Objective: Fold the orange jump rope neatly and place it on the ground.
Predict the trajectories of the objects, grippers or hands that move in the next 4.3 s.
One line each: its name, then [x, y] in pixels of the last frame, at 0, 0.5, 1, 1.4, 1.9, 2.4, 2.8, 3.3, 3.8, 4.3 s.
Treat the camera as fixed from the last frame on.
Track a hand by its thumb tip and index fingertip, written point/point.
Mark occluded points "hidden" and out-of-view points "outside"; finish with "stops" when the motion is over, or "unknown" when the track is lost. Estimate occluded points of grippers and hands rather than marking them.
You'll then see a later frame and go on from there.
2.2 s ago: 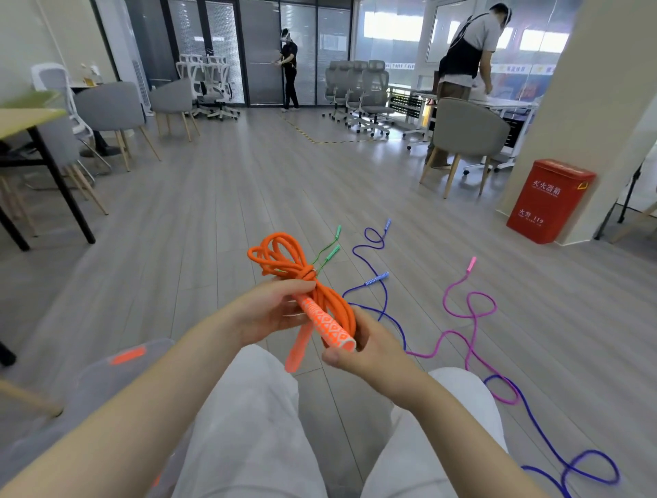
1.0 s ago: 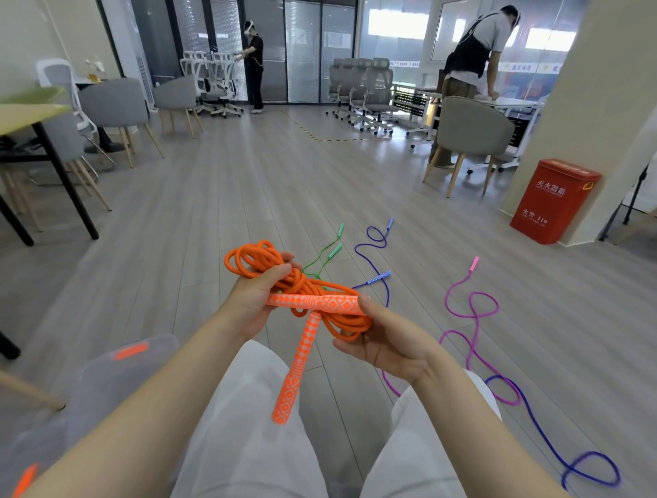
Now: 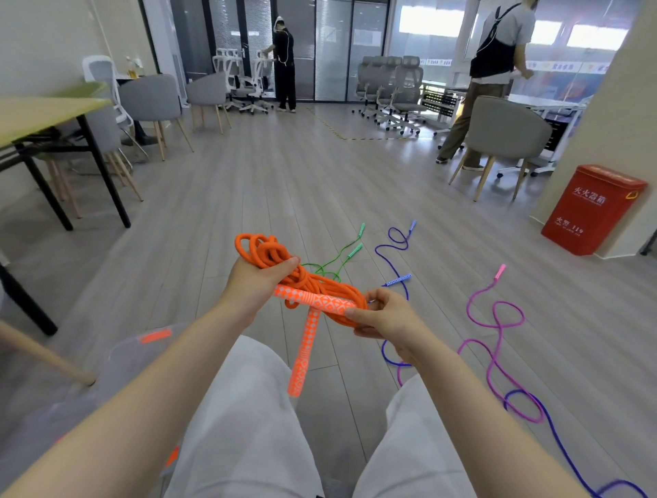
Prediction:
orange jump rope: [301, 280] [285, 278] [256, 269] [249, 265] [239, 257] [233, 265] [250, 282] [263, 287] [268, 287] [284, 297]
left hand: [296, 260]/[289, 257] [281, 259]/[273, 257] [244, 243]/[243, 244] [227, 226]/[239, 241] [200, 223]/[213, 239] [192, 236]/[201, 247] [215, 247]/[223, 263] [243, 253]/[248, 262] [265, 263]/[267, 263] [276, 324]/[278, 323]
right hand: [344, 312]/[355, 305] [326, 308]/[339, 305] [301, 310]/[305, 306] [294, 315]/[306, 314] [319, 300]/[344, 313] [339, 301]/[362, 310] [328, 310]/[343, 316] [300, 285]/[300, 274] [276, 303]/[279, 290] [273, 302]/[274, 302]

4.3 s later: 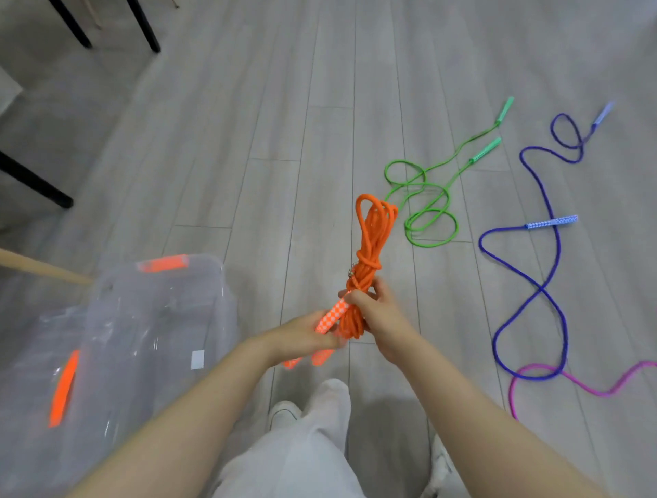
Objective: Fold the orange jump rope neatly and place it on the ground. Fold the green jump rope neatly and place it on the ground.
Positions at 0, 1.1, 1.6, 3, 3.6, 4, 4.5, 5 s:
orange jump rope: [366, 263] [280, 288] stops
green jump rope: [424, 198] [424, 198] [424, 198] [421, 205] [415, 247] [392, 287] [456, 305] [641, 275]
left hand: [344, 338]/[348, 329] [282, 334]/[264, 318] [312, 328]/[310, 299] [353, 302]/[347, 275] [351, 319]/[349, 303] [349, 343]/[356, 319] [370, 355]/[393, 315] [442, 497]/[443, 456]
right hand: [346, 297]/[347, 285] [346, 299]/[347, 291] [358, 291]/[361, 284] [413, 259]/[418, 252] [388, 326]/[394, 322] [377, 332]/[379, 329] [490, 302]/[518, 315] unknown

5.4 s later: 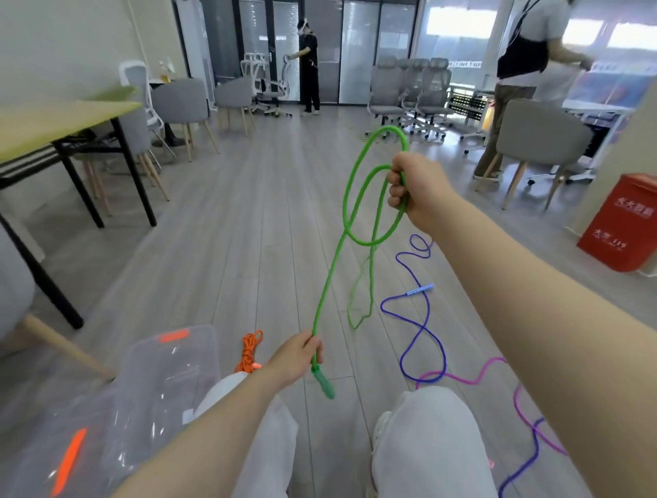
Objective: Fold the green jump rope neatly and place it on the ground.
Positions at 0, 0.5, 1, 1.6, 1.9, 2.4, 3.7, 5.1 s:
green jump rope: [368, 211] [387, 335] [393, 378] [403, 406] [397, 414] [380, 415] [274, 377] [393, 474]
left hand: [317, 339]/[320, 355] [319, 269]/[330, 288] [357, 280]/[376, 304] [345, 328]/[371, 333] [379, 362]/[410, 362] [371, 364]/[396, 379] [269, 309]/[295, 318] [383, 375]/[413, 401]
right hand: [395, 174]/[398, 169] [404, 284]/[399, 264] [373, 336]/[371, 325] [407, 321]/[408, 323] [421, 313]/[431, 313] [407, 363]/[399, 332] [415, 408]/[416, 401] [421, 352]/[431, 364]

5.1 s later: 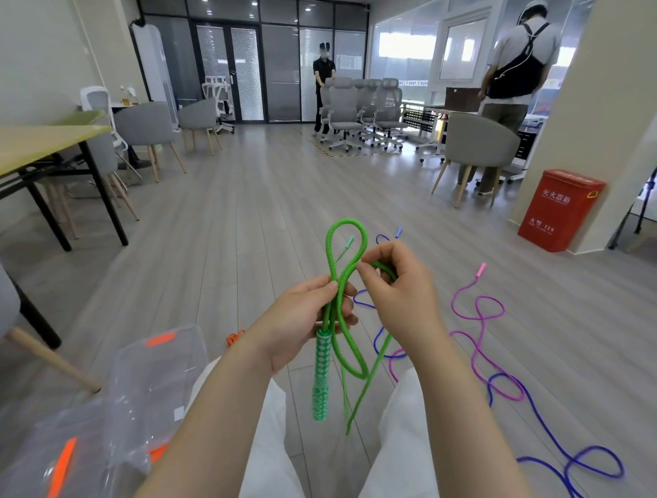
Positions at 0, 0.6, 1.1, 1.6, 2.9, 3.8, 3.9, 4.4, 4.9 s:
green jump rope: [338, 298] [304, 280] [322, 281] [346, 286] [253, 261] [319, 283] [335, 290] [338, 302] [331, 296]
left hand: [338, 283]/[358, 295] [297, 252]/[313, 264] [317, 276]/[337, 293] [342, 287]/[355, 295] [249, 241]/[263, 237] [317, 270]/[333, 279] [334, 276]/[350, 286] [344, 287]/[361, 292] [341, 288]/[353, 295]
right hand: [360, 264]/[364, 264] [357, 318]/[362, 318] [365, 272]/[366, 271] [383, 252]/[380, 256] [366, 327]/[372, 326] [367, 267]/[367, 260] [358, 267]/[361, 262] [353, 288]/[354, 286] [349, 294]/[356, 277]

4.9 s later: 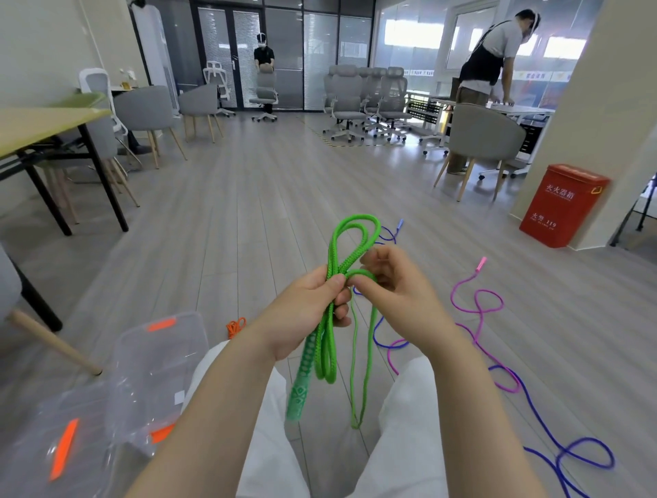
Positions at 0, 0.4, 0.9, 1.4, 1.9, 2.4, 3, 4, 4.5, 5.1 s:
green jump rope: [335, 282] [320, 267] [338, 278] [353, 283] [334, 277] [307, 253] [305, 263] [328, 278] [288, 251] [348, 284]
left hand: [345, 274]/[356, 282] [327, 252]/[338, 262] [341, 279]/[350, 277] [355, 286]/[364, 293] [337, 272]/[344, 276] [310, 247]/[322, 243] [304, 256]/[310, 265] [332, 273]/[340, 275] [289, 242]/[299, 237] [351, 281]/[350, 279]
right hand: [353, 280]/[359, 264] [357, 326]/[349, 320] [383, 256]/[391, 250] [389, 249]/[392, 243] [392, 262]/[365, 281] [331, 366]/[326, 363] [361, 281]/[345, 279] [342, 280]/[355, 275] [372, 304]/[376, 307] [386, 248]/[382, 250]

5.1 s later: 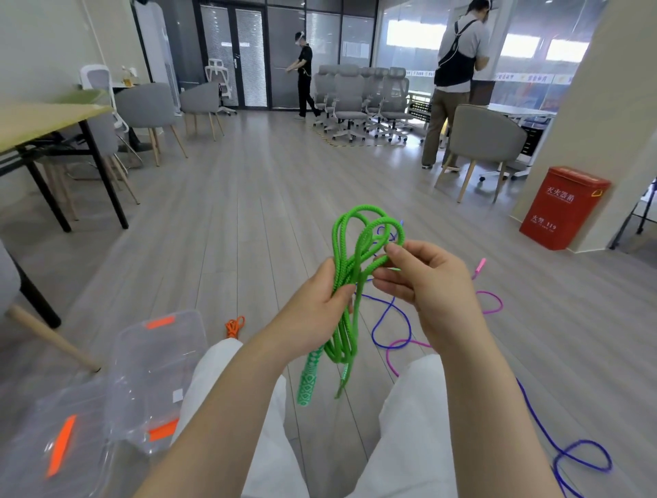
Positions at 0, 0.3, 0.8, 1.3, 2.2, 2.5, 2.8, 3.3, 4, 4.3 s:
green jump rope: [349, 282] [355, 286] [320, 264] [305, 250] [314, 263] [324, 264] [324, 262] [341, 279] [294, 250] [311, 272]
left hand: [352, 279]/[351, 278] [359, 287]/[369, 278] [323, 259]/[332, 243] [308, 247]/[319, 228] [319, 262]/[329, 248] [327, 261]/[338, 245] [328, 262]/[338, 242] [344, 283]/[341, 279] [297, 252]/[305, 236] [317, 271]/[329, 254]
right hand: [388, 248]/[383, 249] [393, 242]/[389, 246] [359, 325]/[349, 308] [342, 370]/[330, 362] [352, 278]/[346, 272] [366, 282]/[341, 258] [350, 283]/[355, 260] [347, 287]/[359, 271] [352, 328]/[346, 328] [358, 295]/[366, 285]

